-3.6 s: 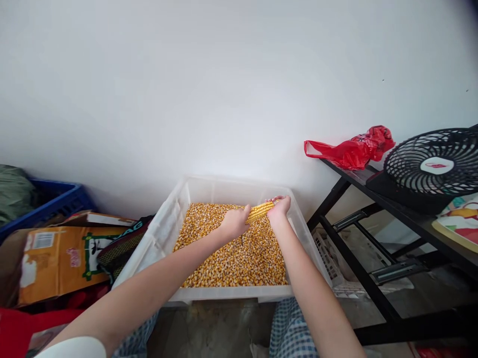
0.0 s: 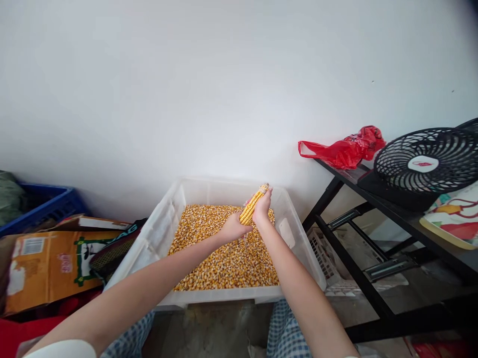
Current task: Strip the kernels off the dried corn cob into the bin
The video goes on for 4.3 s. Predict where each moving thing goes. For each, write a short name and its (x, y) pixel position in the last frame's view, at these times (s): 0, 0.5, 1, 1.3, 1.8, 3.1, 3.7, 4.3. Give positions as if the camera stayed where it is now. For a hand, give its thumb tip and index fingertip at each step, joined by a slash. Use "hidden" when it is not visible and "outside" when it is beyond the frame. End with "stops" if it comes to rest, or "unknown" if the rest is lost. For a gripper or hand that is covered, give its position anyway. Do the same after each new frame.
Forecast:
right hand: (272, 189)/(257, 195) (268, 189)/(259, 195) (277, 193)/(266, 194) (279, 195)/(270, 198) (280, 192)/(268, 195) (270, 188)/(260, 194) (273, 186)/(263, 193) (268, 185)/(262, 189)

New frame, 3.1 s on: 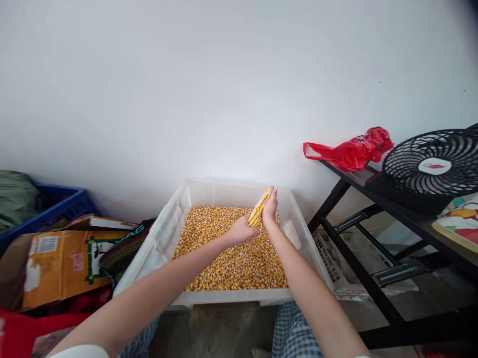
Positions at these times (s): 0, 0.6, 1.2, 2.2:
dried corn cob: (259, 208) (257, 212) (255, 214) (238, 208)
left hand: (256, 231)/(258, 224) (254, 235)/(256, 228) (258, 236)/(257, 234) (235, 220)/(238, 222)
right hand: (274, 189)/(265, 195) (278, 187)/(267, 195) (272, 187)/(267, 190) (270, 185)/(267, 181)

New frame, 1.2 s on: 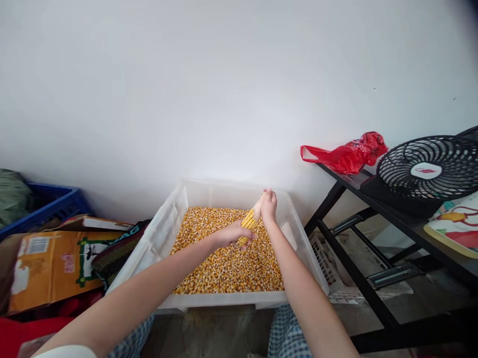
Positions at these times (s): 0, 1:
dried corn cob: (252, 216) (236, 210)
left hand: (256, 238)/(255, 237) (233, 222)/(235, 224)

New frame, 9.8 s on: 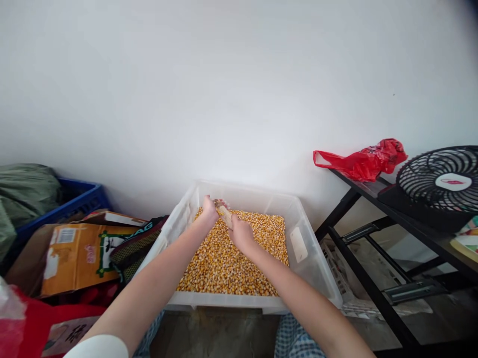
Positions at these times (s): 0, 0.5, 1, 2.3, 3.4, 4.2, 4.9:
dried corn cob: (227, 217) (230, 215) (228, 209) (236, 215) (239, 213) stops
right hand: (229, 228)/(231, 221) (230, 227)/(233, 221) (232, 223)/(232, 217) (229, 224)/(231, 218) (253, 198)/(253, 193) (246, 206)/(249, 198) (247, 205)/(247, 202)

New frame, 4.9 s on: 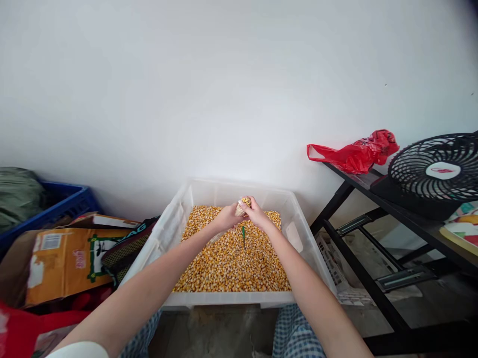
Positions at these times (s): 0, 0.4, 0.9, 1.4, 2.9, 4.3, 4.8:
dried corn cob: (236, 212) (237, 212) (237, 211) (236, 212) (223, 219) (222, 225) (225, 222)
left hand: (247, 217)/(245, 206) (245, 218)/(244, 207) (242, 216)/(241, 208) (244, 218)/(242, 206) (241, 219)/(241, 221) (232, 231)/(232, 229) (230, 228)/(234, 225)
right hand: (240, 203)/(241, 199) (242, 201)/(244, 200) (240, 203)/(242, 201) (242, 201)/(243, 202) (241, 205)/(239, 196) (243, 203)/(235, 214) (237, 208)/(239, 217)

